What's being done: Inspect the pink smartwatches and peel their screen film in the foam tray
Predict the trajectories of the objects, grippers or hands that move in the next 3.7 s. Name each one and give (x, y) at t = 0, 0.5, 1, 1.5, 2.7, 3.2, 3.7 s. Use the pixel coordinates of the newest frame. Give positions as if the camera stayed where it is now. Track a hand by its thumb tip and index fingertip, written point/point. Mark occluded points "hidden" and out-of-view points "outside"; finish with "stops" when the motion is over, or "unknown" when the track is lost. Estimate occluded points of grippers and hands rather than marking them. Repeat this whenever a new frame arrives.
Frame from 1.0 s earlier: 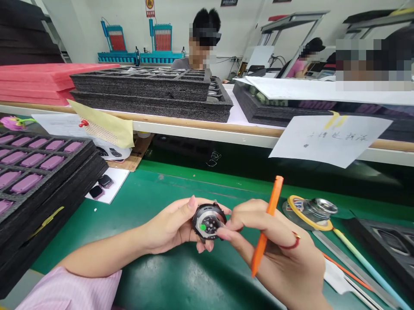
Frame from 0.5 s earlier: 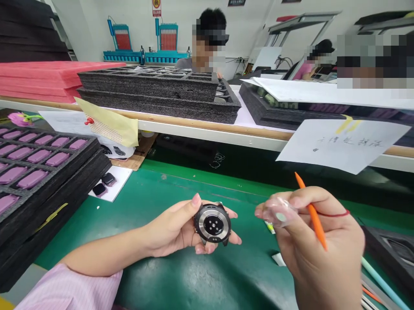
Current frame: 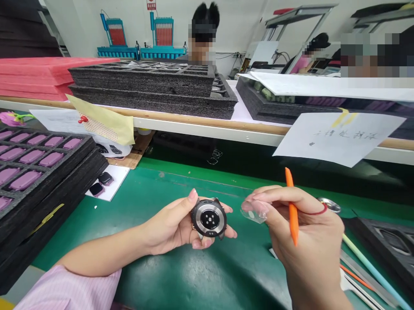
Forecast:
clear protective film with green tab: (255, 210) (237, 210) (216, 223) (211, 219) hidden hidden hidden
orange plastic pry tool: (292, 207) (281, 209) (265, 221) (252, 205) hidden (243, 238) (241, 229)
left hand: (202, 188)/(229, 210) (204, 189)/(230, 213) (203, 190)/(229, 213) (205, 192)/(223, 216) (198, 63)/(193, 60) (199, 64)/(194, 53) (206, 72)/(191, 52)
right hand: (247, 201)/(255, 203) (236, 201)/(242, 203) (220, 218)/(226, 220) (203, 216)/(214, 198) unknown

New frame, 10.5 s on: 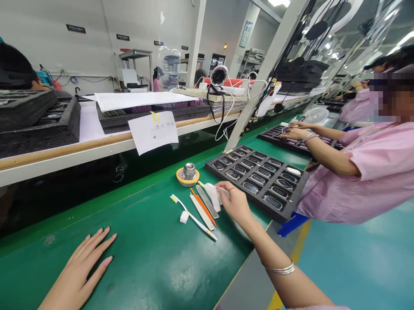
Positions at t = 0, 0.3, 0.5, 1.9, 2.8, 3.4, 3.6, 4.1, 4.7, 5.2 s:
orange plastic pry tool: (203, 208) (203, 208) (203, 208) (203, 208) (145, 286) (112, 299) (107, 291) (107, 284) (103, 292) (105, 287)
bunch of hand tools (toothbrush, tweezers, sticks): (202, 210) (202, 210) (203, 209) (208, 195) (129, 267) (113, 266) (108, 265) (113, 256) stops
white wiping cloth: (214, 195) (215, 193) (214, 198) (214, 198) (214, 198) (201, 197) (198, 198) (174, 190) (204, 174) (273, 233)
left hand: (108, 259)/(115, 235) (108, 259)/(116, 235) (108, 259)/(116, 234) (114, 260)/(118, 235) (158, 268)/(152, 228) (138, 234)/(130, 241) (130, 232)/(125, 245) (131, 232)/(125, 246) (130, 239)/(126, 247) (132, 240)/(129, 248)
right hand: (214, 189)/(215, 185) (204, 195)/(210, 186) (199, 200)/(205, 192) (198, 192)/(202, 186) (110, 235)/(117, 230) (194, 195)/(195, 188) (195, 195)/(197, 189) (178, 199)/(179, 193) (201, 178)/(203, 172) (264, 226)/(265, 231)

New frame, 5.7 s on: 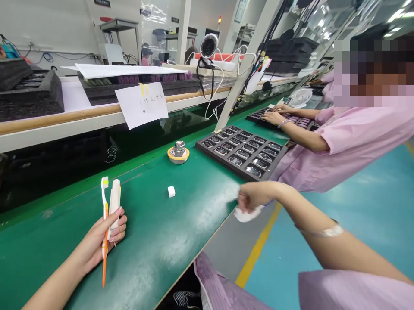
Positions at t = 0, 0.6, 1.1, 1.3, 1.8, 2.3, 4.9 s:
orange plastic pry tool: (105, 245) (188, 191) (199, 178) (203, 180) (211, 183) hidden (209, 181)
bunch of hand tools (toothbrush, tweezers, sticks): (111, 220) (185, 166) (199, 174) (202, 173) (207, 178) (202, 173) (206, 177)
white wiping cloth: (248, 213) (211, 170) (217, 169) stops
small white sponge cube: (171, 191) (171, 191) (171, 191) (171, 191) (172, 193) (196, 177) (199, 185)
left hand: (127, 209)/(122, 215) (203, 166)/(195, 170) (203, 184)/(207, 178) (206, 191)/(204, 177) (175, 208)/(183, 202) (198, 196)/(201, 180) outside/(10, 266)
right hand: (229, 198)/(233, 199) (211, 164)/(202, 159) (190, 184)/(186, 179) (191, 175)/(187, 176) (197, 174)/(198, 171) (202, 171)/(204, 166) outside

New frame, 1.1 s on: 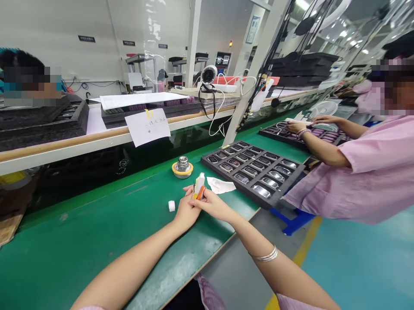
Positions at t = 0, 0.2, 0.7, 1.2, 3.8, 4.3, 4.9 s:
orange plastic pry tool: (200, 194) (205, 196) (214, 199) hidden (212, 198) stops
bunch of hand tools (toothbrush, tweezers, sticks): (199, 189) (203, 189) (211, 194) (206, 188) (209, 193) stops
small white sponge cube: (171, 206) (171, 206) (172, 207) (197, 192) (200, 201) stops
black foam tray of square smartwatches: hidden hidden hidden hidden (129, 233) (126, 229) (121, 234)
left hand: (202, 200)/(207, 194) (205, 207)/(205, 193) (173, 222)/(182, 217) (198, 212)/(202, 196) (3, 265)/(33, 255) unknown
right hand: (187, 199)/(185, 194) (190, 190)/(187, 190) (199, 189)/(201, 187) (204, 187)/(207, 182) outside unknown

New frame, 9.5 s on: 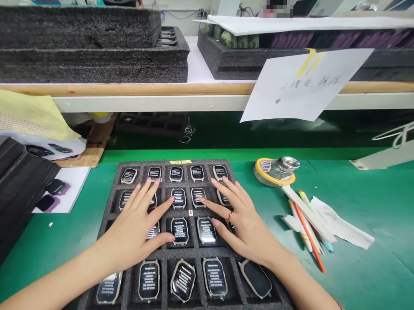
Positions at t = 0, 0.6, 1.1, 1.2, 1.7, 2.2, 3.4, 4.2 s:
left hand: (169, 235)/(176, 199) (171, 231)/(174, 198) (168, 229)/(177, 205) (166, 227)/(176, 206) (168, 258)/(180, 223) (152, 278)/(185, 243) (179, 247)/(177, 211) (181, 255)/(181, 220)
right hand: (214, 218)/(199, 200) (234, 216)/(223, 196) (230, 212)/(216, 192) (239, 211)/(223, 194) (260, 224)/(246, 202) (256, 239)/(248, 215) (210, 235)/(208, 208) (212, 238)/(214, 209)

